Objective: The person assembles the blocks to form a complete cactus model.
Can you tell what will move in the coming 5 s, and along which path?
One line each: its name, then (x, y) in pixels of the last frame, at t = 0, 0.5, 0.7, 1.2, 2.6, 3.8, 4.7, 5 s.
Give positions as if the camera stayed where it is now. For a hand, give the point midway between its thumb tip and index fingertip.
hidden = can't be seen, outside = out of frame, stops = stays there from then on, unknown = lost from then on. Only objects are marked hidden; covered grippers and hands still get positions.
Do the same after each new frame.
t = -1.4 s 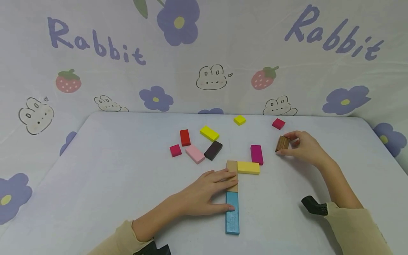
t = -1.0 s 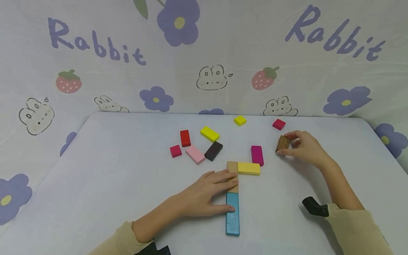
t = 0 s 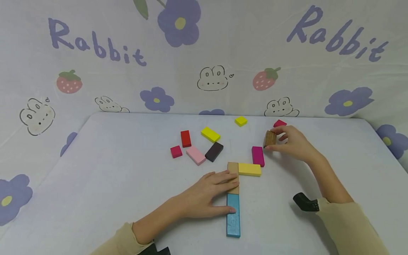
brown wood-grain block: (270, 140) (262, 137) (260, 136) (259, 136) (256, 137) stops
right hand: (266, 139) (259, 136) (257, 135) (255, 135) (255, 135) (255, 137) (257, 133) (270, 125)

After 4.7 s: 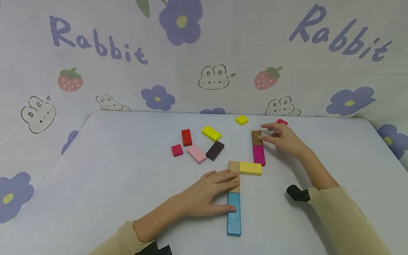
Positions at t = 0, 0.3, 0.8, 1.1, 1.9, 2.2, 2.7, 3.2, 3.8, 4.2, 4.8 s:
small crimson square block: (282, 123) (282, 123) (281, 124) (278, 126) (278, 125) (278, 126) (275, 126) (268, 125) (256, 126) (249, 131) (239, 141)
right hand: (258, 132) (271, 124) (278, 122) (276, 125) (275, 126) (275, 126) (272, 126) (266, 125) (255, 125) (248, 131) (240, 140)

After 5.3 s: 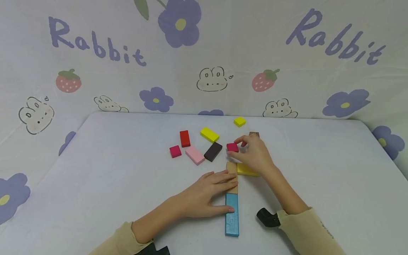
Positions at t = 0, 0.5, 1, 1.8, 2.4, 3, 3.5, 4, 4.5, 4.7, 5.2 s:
small crimson square block: (232, 147) (232, 151) (231, 151) (230, 156) stops
right hand: (233, 147) (232, 146) (230, 147) (229, 152) (229, 154) (229, 154) (229, 151) (226, 140) (217, 136) (213, 136) (209, 133)

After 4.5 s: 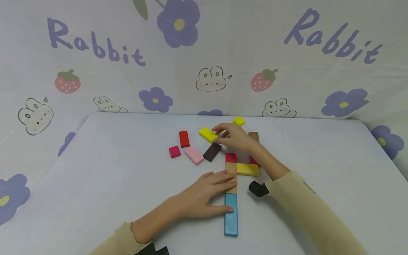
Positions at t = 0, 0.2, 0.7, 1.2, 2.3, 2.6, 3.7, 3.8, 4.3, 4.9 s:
bright yellow rectangular block: (208, 135) (208, 135) (208, 135) (211, 135) (225, 137) (228, 138) (230, 141) (230, 142) stops
right hand: (216, 135) (213, 135) (208, 133) (212, 134) (225, 133) (228, 134) (231, 137) (232, 138) stops

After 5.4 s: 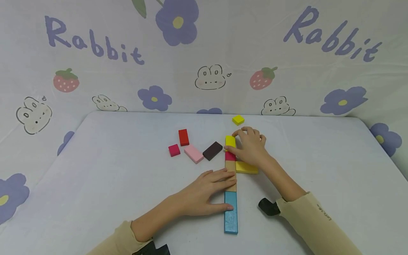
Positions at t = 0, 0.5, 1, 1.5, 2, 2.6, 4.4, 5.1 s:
dark brown rectangular block: (212, 150) (212, 150) (212, 150) (212, 151) (211, 148) (212, 141) (229, 128) (232, 128)
right hand: (232, 140) (232, 140) (223, 143) (216, 147) (215, 146) (215, 139) (227, 125) (230, 125)

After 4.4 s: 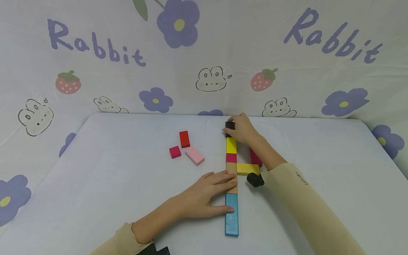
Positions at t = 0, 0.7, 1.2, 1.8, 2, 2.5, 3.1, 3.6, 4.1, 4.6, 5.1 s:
right hand: (228, 126) (230, 127) (230, 128) (230, 128) (230, 128) (231, 126) (241, 119) (244, 120) (243, 119) (240, 119) (236, 119)

